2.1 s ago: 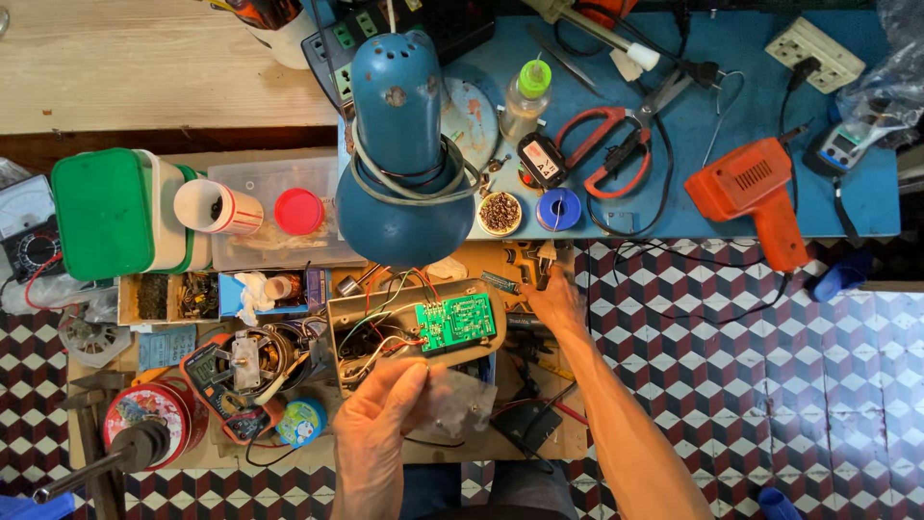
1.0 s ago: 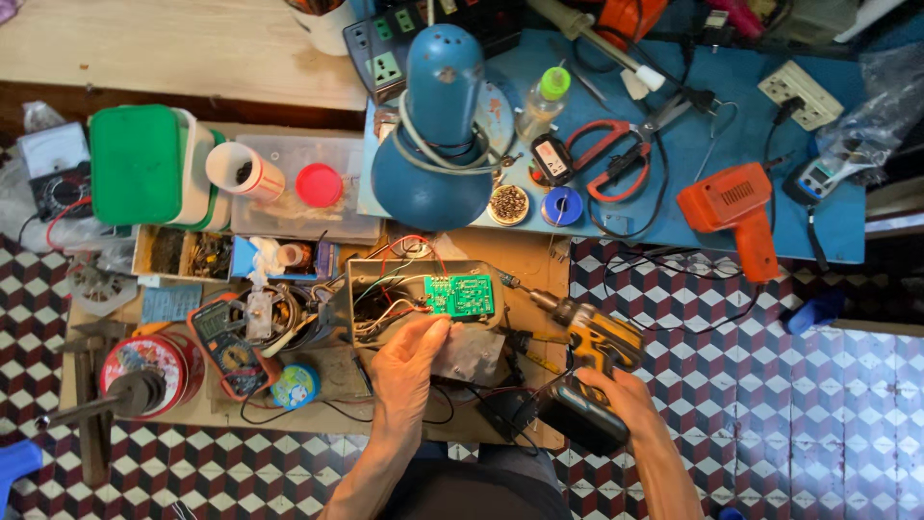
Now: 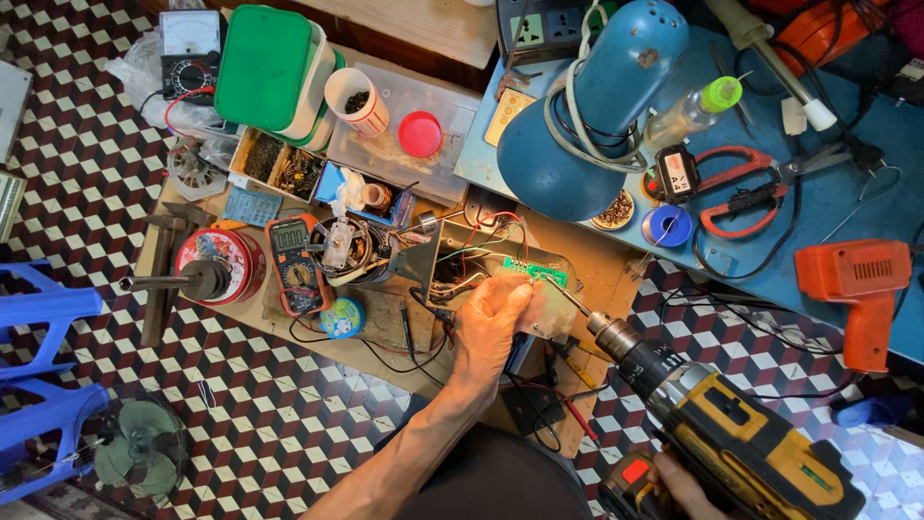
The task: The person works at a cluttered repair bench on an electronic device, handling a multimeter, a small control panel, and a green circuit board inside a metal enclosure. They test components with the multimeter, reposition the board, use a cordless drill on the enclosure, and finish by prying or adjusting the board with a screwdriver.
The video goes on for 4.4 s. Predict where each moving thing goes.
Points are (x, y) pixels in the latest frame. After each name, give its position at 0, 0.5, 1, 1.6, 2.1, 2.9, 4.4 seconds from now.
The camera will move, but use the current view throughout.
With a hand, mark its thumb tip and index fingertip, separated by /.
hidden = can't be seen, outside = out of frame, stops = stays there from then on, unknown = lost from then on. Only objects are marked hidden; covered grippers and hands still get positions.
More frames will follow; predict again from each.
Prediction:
yellow and black cordless drill: (729, 433) (719, 433) (713, 431) (739, 412) (737, 384) (746, 404) (749, 309)
translucent plastic sheet: (549, 309) (551, 312) (549, 313) (556, 293) (568, 263) (569, 276) (538, 278)
left hand: (524, 290)/(528, 281) (525, 292)/(529, 284) (527, 292)/(530, 282) (555, 314)/(540, 270) (570, 323)/(540, 269) (586, 305)/(548, 274) (515, 271)/(490, 242)
right hand: (666, 431)/(676, 406) (653, 427)/(671, 397) (655, 430)/(681, 394) (680, 425)/(711, 379) (680, 415)/(711, 359) (684, 433)/(688, 394) (706, 352)/(709, 323)

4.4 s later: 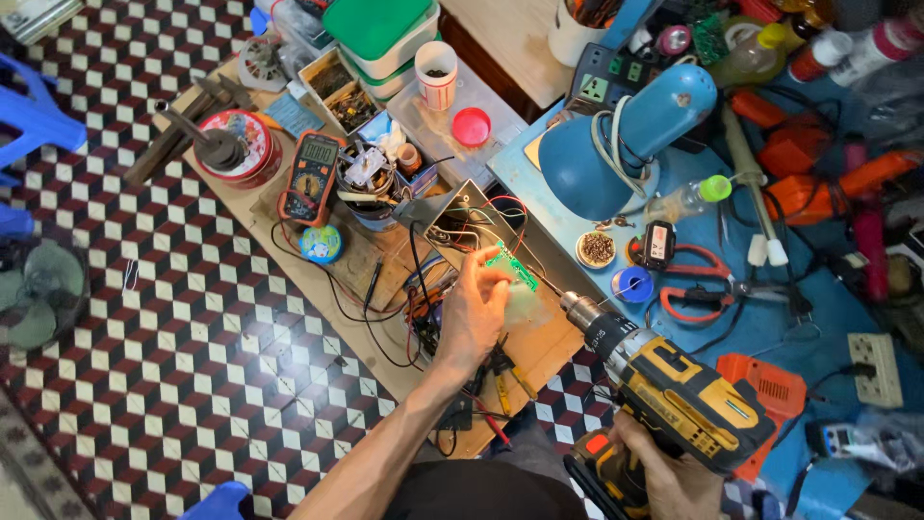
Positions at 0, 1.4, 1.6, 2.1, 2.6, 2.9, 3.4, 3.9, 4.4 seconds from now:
yellow and black cordless drill: (671, 397) (640, 337) (638, 336) (635, 337) (636, 336) (647, 330) (658, 323) (651, 317) (636, 271)
translucent plastic sheet: (520, 298) (506, 282) (507, 283) (506, 285) (511, 284) (515, 273) (519, 274) (514, 276) (499, 274)
left hand: (505, 282)/(496, 250) (493, 261)/(486, 260) (492, 263)/(484, 261) (493, 263)/(485, 264) (498, 271)/(493, 264) (511, 289)/(508, 276) (509, 289)/(506, 270) (504, 284)/(499, 270) (488, 300)/(458, 285)
right hand: (624, 419)/(636, 396) (616, 370)/(618, 351) (615, 366)/(615, 353) (613, 369)/(614, 356) (614, 369)/(614, 350) (619, 363)/(619, 343) (633, 357)/(633, 334) (628, 354)/(628, 319) (623, 313)/(615, 282)

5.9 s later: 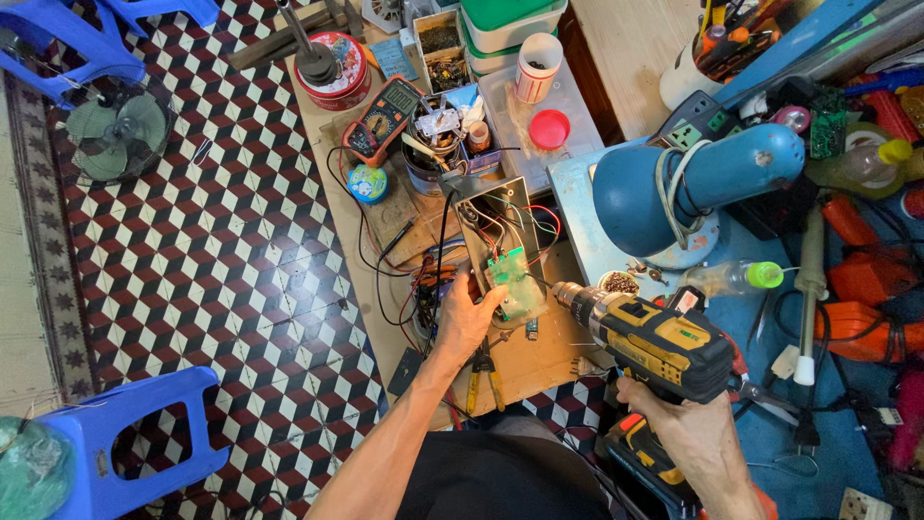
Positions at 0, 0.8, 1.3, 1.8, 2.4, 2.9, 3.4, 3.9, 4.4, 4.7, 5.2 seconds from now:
yellow and black cordless drill: (653, 350) (654, 351) (658, 352) (651, 357) (645, 356) (639, 350) (642, 347) (648, 348) (651, 392) (643, 391) (644, 387)
translucent plastic sheet: (517, 286) (517, 290) (513, 288) (508, 291) (506, 297) (512, 305) (499, 291) (501, 289) stops
left hand: (503, 289)/(488, 262) (502, 290)/(490, 265) (499, 282)/(490, 266) (487, 305)/(468, 273) (486, 286)/(474, 284) (498, 304)/(492, 297) (488, 289)/(481, 276) (492, 309)/(484, 303) stops
right hand: (624, 387)/(629, 367) (618, 374)/(616, 364) (619, 374)/(617, 353) (612, 378)/(613, 352) (610, 382)/(610, 356) (610, 376)/(608, 359) (611, 377)/(609, 360) (611, 372)/(612, 342) (613, 417)/(617, 398) (603, 414)/(605, 399) (604, 411)/(608, 388)

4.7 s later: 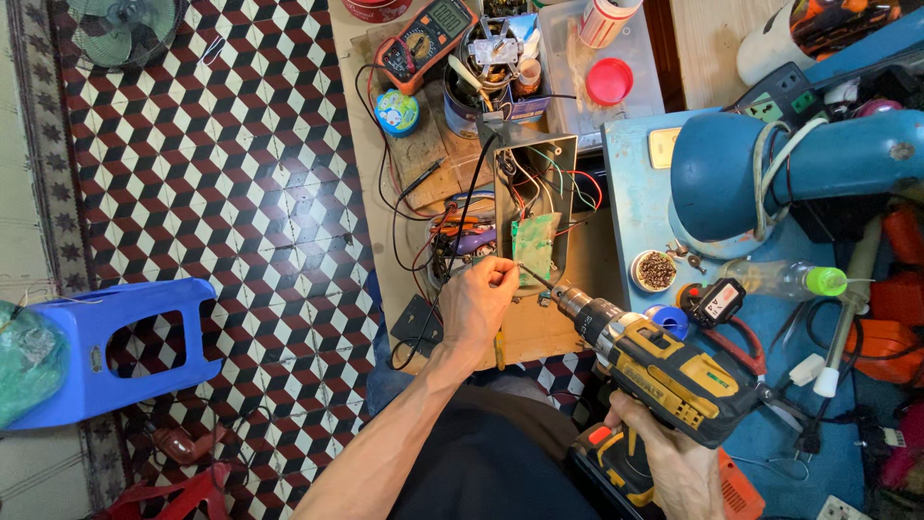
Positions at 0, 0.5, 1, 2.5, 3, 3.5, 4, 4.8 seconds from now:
yellow and black cordless drill: (666, 381) (667, 378) (665, 376) (673, 366) stops
left hand: (516, 269)/(510, 268) (517, 268)/(511, 269) (517, 268)/(511, 269) (544, 312)/(518, 261) (543, 301)/(518, 266) (545, 309)/(517, 261) (544, 298)/(519, 262) (539, 301)/(518, 257)
right hand: (619, 398)/(622, 383) (621, 395)/(627, 373) (622, 393)/(626, 363) (627, 386)/(635, 345) (631, 391)/(639, 347) stops

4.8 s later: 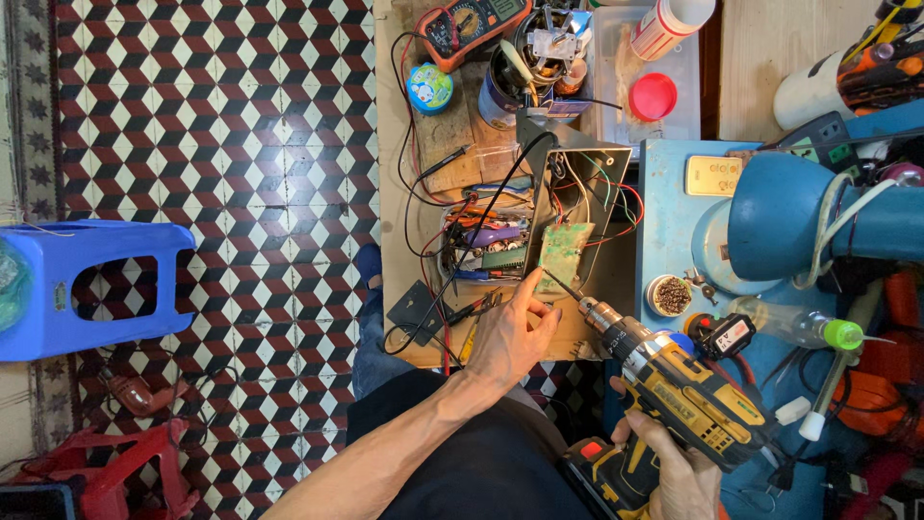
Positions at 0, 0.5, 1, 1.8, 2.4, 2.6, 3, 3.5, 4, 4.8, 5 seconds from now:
yellow and black cordless drill: (684, 399) (684, 399) (685, 400) (679, 399) (652, 409) (653, 409) (654, 407) (646, 408) (673, 420) (646, 408) (643, 406)
left hand: (555, 315)/(539, 266) (553, 322)/(532, 267) (560, 322)/(539, 264) (530, 294)/(499, 252) (534, 277)/(517, 286) (533, 278)/(516, 291) (535, 278)/(519, 289) (534, 279)/(519, 292) (542, 280)/(520, 266) (533, 276)/(520, 270) (532, 275)/(520, 270)
right hand: (637, 415)/(649, 375) (637, 415)/(652, 375) (638, 414)/(652, 376) (633, 414)/(651, 373) (611, 422)/(615, 401) (610, 417)/(613, 395) (609, 415)/(614, 393) (606, 419)/(613, 401) (622, 434)/(635, 414) (607, 420)/(614, 398) (602, 420)/(607, 401)

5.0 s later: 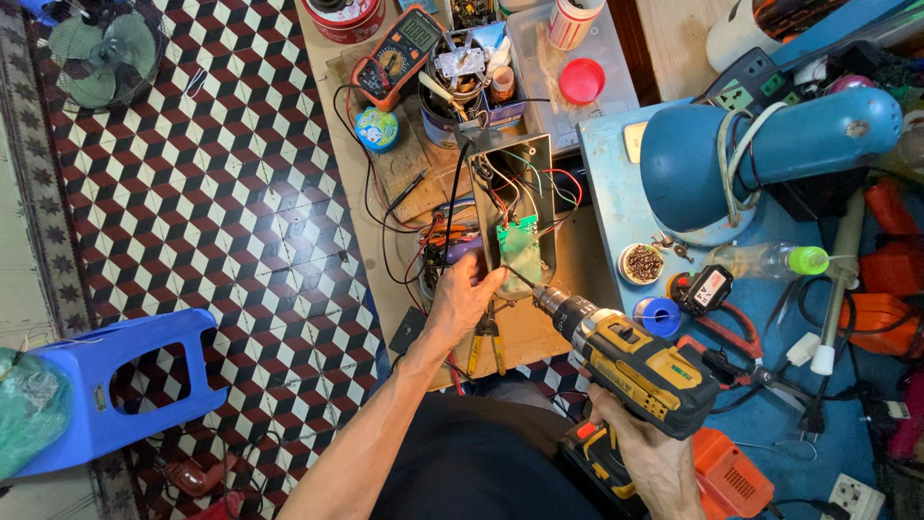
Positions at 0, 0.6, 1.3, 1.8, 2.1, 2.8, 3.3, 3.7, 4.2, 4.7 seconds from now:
yellow and black cordless drill: (635, 371) (633, 373) (643, 371) (645, 371) (645, 371) (634, 367) (620, 374) (621, 371) outside outside
metal enclosure with green circuit board: (515, 217) (519, 211) (519, 211) (520, 210) (520, 210) (517, 209) (515, 213) (515, 214) (530, 241) (530, 241)
left hand: (502, 270)/(493, 268) (509, 272)/(496, 264) (510, 268)/(494, 267) (510, 268)/(495, 266) (509, 269)/(494, 270) (519, 252)/(493, 254) (509, 242)/(485, 252) (509, 259)/(476, 214) (454, 263)/(436, 230) (414, 288)/(413, 274)
right hand: (598, 394)/(600, 375) (588, 401)/(595, 373) (596, 392)/(608, 364) (597, 385)/(606, 366) (590, 386)/(597, 366) (593, 390)/(603, 363) (583, 397)/(592, 371) (580, 392)/(588, 362) outside/(649, 506) outside

